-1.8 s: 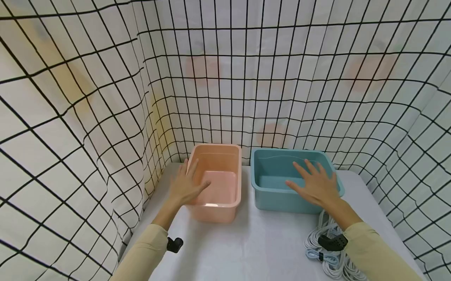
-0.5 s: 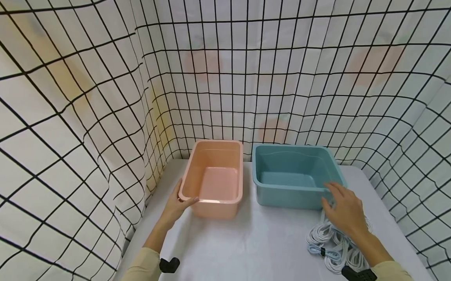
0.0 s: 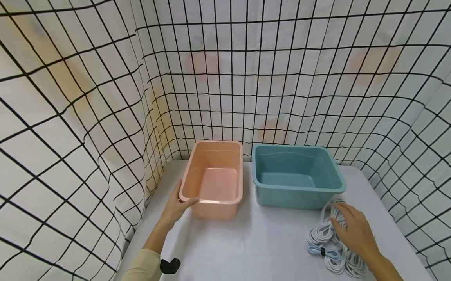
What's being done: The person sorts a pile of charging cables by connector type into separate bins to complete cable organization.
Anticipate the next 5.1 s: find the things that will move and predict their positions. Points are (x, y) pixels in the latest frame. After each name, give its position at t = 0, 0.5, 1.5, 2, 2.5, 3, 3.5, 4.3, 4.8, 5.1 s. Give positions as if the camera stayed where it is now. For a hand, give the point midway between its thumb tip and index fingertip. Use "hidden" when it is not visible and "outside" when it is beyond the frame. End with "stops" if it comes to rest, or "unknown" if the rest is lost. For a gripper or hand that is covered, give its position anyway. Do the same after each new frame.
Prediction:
small light blue coiled cable: (340, 231) (340, 231) (343, 235) (348, 223) (352, 206) (342, 189) (332, 182) (314, 175) (299, 170) (291, 169)
right hand: (335, 210) (339, 227) (345, 233) (348, 221) (349, 204) (341, 189) (330, 182) (313, 175) (299, 171) (291, 170)

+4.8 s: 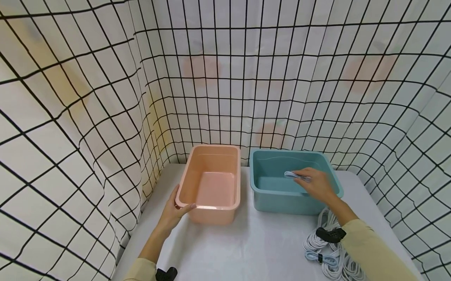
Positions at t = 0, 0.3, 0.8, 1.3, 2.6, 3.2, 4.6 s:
small light blue coiled cable: (297, 176) (288, 174) (273, 166) (256, 160) (218, 153) (221, 174) (221, 174)
right hand: (296, 176) (288, 175) (273, 167) (256, 160) (220, 153) (225, 141) (237, 149)

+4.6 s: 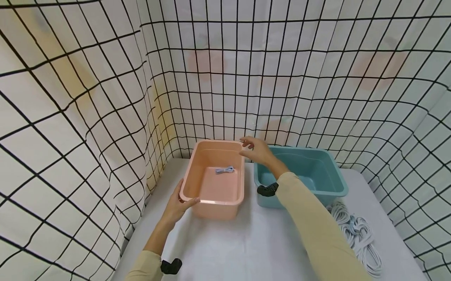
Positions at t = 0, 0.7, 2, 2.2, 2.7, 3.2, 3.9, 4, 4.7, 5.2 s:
light blue cable with black strap: (323, 254) (323, 254) (323, 254) (323, 254) (323, 254) (323, 254) (323, 254) (323, 254) (323, 253) (321, 243)
right hand: (242, 145) (251, 152) (281, 169) (287, 172) (301, 182) (312, 204) (319, 232) (319, 236) (319, 253) (318, 241)

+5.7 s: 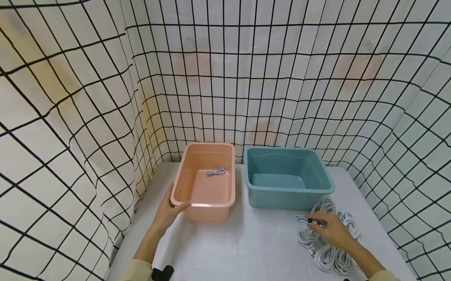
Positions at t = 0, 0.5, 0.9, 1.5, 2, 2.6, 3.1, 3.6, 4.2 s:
light blue cable with black strap: (310, 221) (305, 203) (296, 190) (279, 176) (267, 169) (242, 158) (220, 151) (210, 188) (210, 188)
right hand: (308, 220) (304, 203) (295, 191) (278, 177) (266, 171) (241, 159) (221, 151) (215, 146) (219, 150)

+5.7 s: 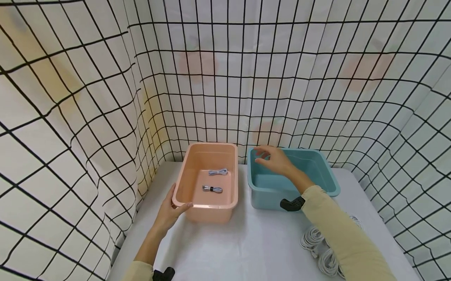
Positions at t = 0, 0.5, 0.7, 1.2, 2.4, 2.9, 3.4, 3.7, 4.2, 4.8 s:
longer light blue bundled cable: (347, 222) (347, 222) (347, 222) (347, 222) (347, 222) (347, 222) (347, 222) (347, 222) (350, 223) (357, 222)
right hand: (257, 154) (269, 161) (274, 164) (289, 171) (331, 197) (345, 211) (347, 219) (348, 226) (353, 225) (367, 221)

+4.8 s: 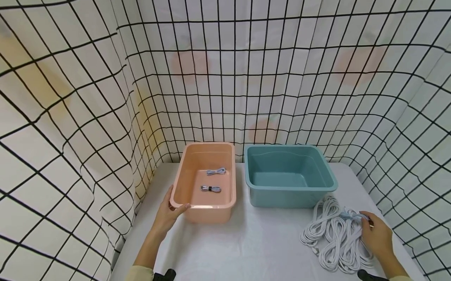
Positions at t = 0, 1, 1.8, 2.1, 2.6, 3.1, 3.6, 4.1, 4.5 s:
longer light blue bundled cable: (354, 216) (354, 203) (355, 194) (350, 190) (340, 184) (337, 182) (327, 181) (319, 180) (313, 179)
right hand: (365, 215) (367, 203) (369, 192) (365, 188) (352, 182) (348, 180) (337, 179) (328, 177) (322, 176)

